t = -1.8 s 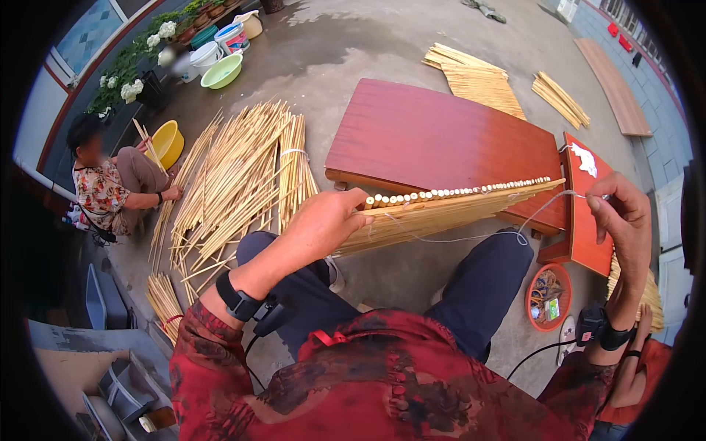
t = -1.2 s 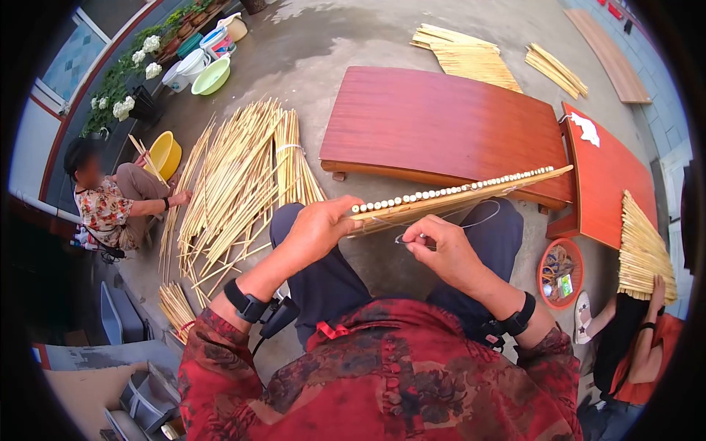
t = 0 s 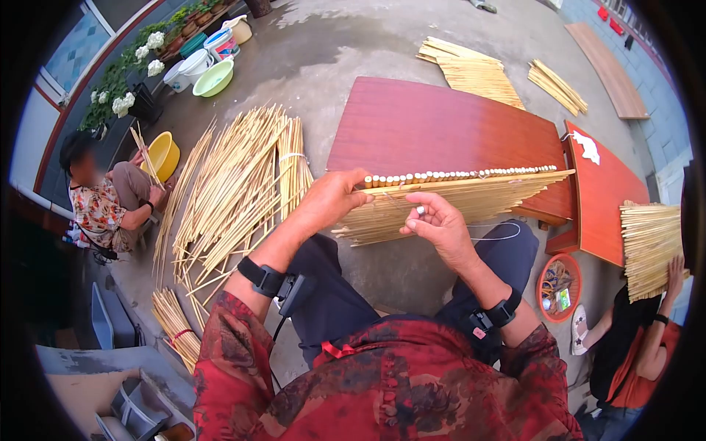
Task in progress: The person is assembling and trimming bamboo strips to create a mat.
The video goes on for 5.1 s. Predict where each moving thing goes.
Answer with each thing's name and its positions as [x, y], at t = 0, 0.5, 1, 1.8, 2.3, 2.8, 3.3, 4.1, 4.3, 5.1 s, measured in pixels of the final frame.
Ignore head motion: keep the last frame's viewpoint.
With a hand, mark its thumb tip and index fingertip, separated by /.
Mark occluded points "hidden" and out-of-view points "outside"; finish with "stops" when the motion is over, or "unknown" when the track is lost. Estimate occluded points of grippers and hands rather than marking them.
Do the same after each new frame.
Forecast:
needle with white thread: [410, 224] [420, 214] [503, 268] [465, 224] [389, 204] [398, 200] [387, 205] stops
right hand: [411, 223]/[406, 201] [417, 218]/[415, 208] [504, 272]/[506, 258] [462, 233]/[465, 229] [387, 207]/[388, 206] [408, 215]/[403, 199] [397, 223]/[389, 203] stops

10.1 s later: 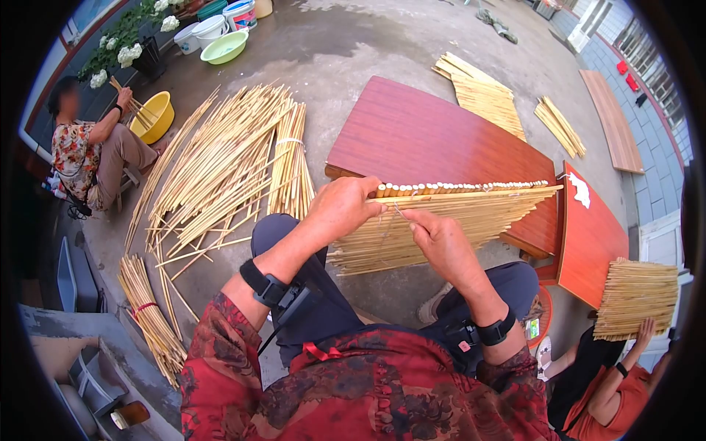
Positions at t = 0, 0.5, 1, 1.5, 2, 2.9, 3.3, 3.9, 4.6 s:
stitched bamboo strip mat: [432, 214] [433, 212] [428, 214] [431, 219] [430, 217] [433, 215] [444, 220] stops
needle with white thread: [402, 214] [402, 213] [399, 212] [396, 209] [396, 205] [397, 211] [401, 225] [407, 242] [407, 238]
left hand: [382, 208]/[374, 192] [383, 209]/[371, 197] [382, 207]/[369, 197] [382, 203]/[370, 194] [384, 203]/[369, 193] [383, 210]/[371, 199] [386, 223]/[377, 206] [384, 233]/[389, 207] [385, 231]/[394, 208]
right hand: [414, 225]/[404, 212] [411, 224]/[406, 213] [414, 223]/[407, 211] [405, 218]/[402, 209] [410, 217]/[402, 205] [405, 218]/[406, 216] [403, 230]/[406, 224] [415, 258]/[414, 248] [418, 255]/[415, 249]

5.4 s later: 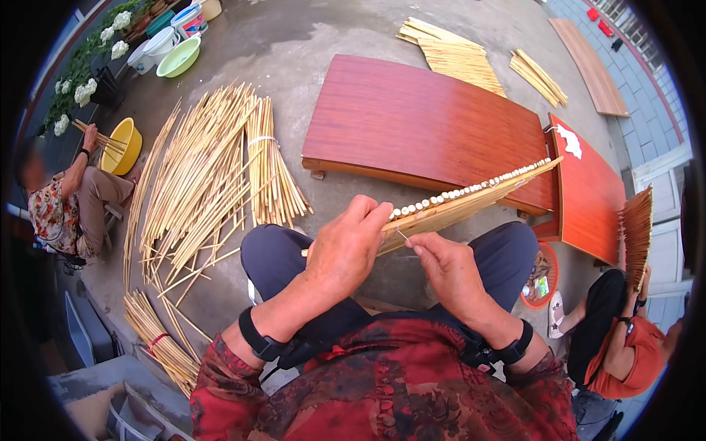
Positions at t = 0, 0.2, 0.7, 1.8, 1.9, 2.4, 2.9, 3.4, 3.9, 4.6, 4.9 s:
stitched bamboo strip mat: [443, 212] [444, 210] [440, 207] [439, 214] [433, 225] [423, 259] [423, 242] [485, 228] [481, 226] [464, 222] [454, 223]
needle with white thread: [403, 235] [401, 233] [398, 231] [399, 238] [398, 250] [448, 319] [448, 298] [420, 270] [399, 264] [402, 259] [404, 256]
left hand: [377, 235]/[387, 207] [377, 233]/[389, 207] [377, 231]/[386, 206] [377, 244]/[377, 210] [368, 264]/[368, 233] [366, 332]/[385, 309] [369, 304]/[382, 278] [373, 271]/[384, 242] [377, 267]/[389, 243] [382, 263]/[389, 241] [379, 258]/[385, 245]
right hand: [417, 249]/[414, 243] [415, 247]/[412, 242] [407, 240]/[404, 234] [405, 246]/[409, 245] [412, 262]/[410, 260] [459, 307]/[457, 318] [450, 293]/[444, 299] [417, 266]/[410, 271] [411, 267]/[406, 271] [415, 261]/[409, 266] [414, 258]/[410, 265]

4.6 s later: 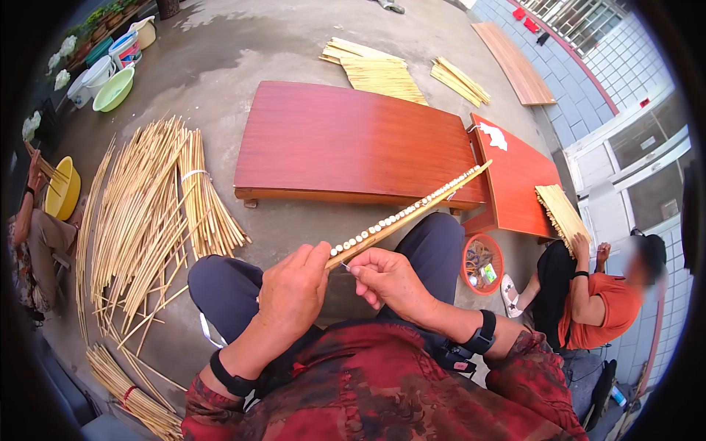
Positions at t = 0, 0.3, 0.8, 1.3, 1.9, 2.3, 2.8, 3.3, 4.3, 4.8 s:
stitched bamboo strip mat: [397, 220] [388, 223] [385, 223] [382, 222] [390, 229] [402, 241] [520, 260] [607, 247] [402, 185] [408, 180]
needle with white thread: [345, 266] [347, 262] [346, 261] [345, 256] [356, 263] [375, 273] hidden hidden hidden hidden
left hand: [326, 272]/[330, 249] [323, 267]/[326, 253] [325, 268]/[329, 250] [324, 262]/[329, 244] [333, 270]/[335, 258] [353, 280]/[358, 267] [446, 352]/[496, 306] [547, 357]/[657, 288] [363, 270]/[380, 251] [363, 271]/[378, 251]
right hand: [357, 265]/[353, 271] [356, 263]/[354, 270] [352, 259]/[351, 268] [352, 253]/[350, 261] [359, 262]/[356, 266] [389, 270]/[379, 274] [493, 302]/[488, 286] [576, 273]/[584, 250] [381, 256]/[371, 260] [376, 256]/[370, 262]

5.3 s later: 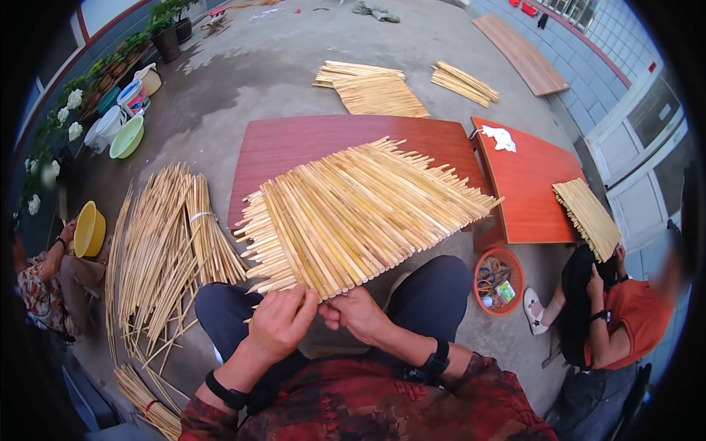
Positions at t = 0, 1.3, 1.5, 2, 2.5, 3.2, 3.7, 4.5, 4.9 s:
stitched bamboo strip mat: [353, 212] [342, 219] [341, 220] [338, 222] [340, 220] [311, 224] [300, 227] [292, 219] [290, 217]
needle with white thread: hidden hidden hidden hidden hidden hidden hidden [280, 287] [252, 249]
left hand: [306, 309]/[314, 289] [307, 308]/[315, 287] [305, 307]/[312, 286] [305, 311]/[310, 288] [303, 297]/[308, 281] [284, 302]/[278, 293] [271, 283]/[286, 279] [279, 288]/[288, 284] [284, 289]/[294, 287]
right hand: [326, 289]/[318, 293] [328, 290]/[324, 289] [326, 290]/[321, 291] [326, 290]/[321, 288] [341, 289]/[330, 285] [330, 273]/[321, 264] [315, 286]/[308, 280] [283, 283]/[284, 279] [255, 241]/[257, 244]

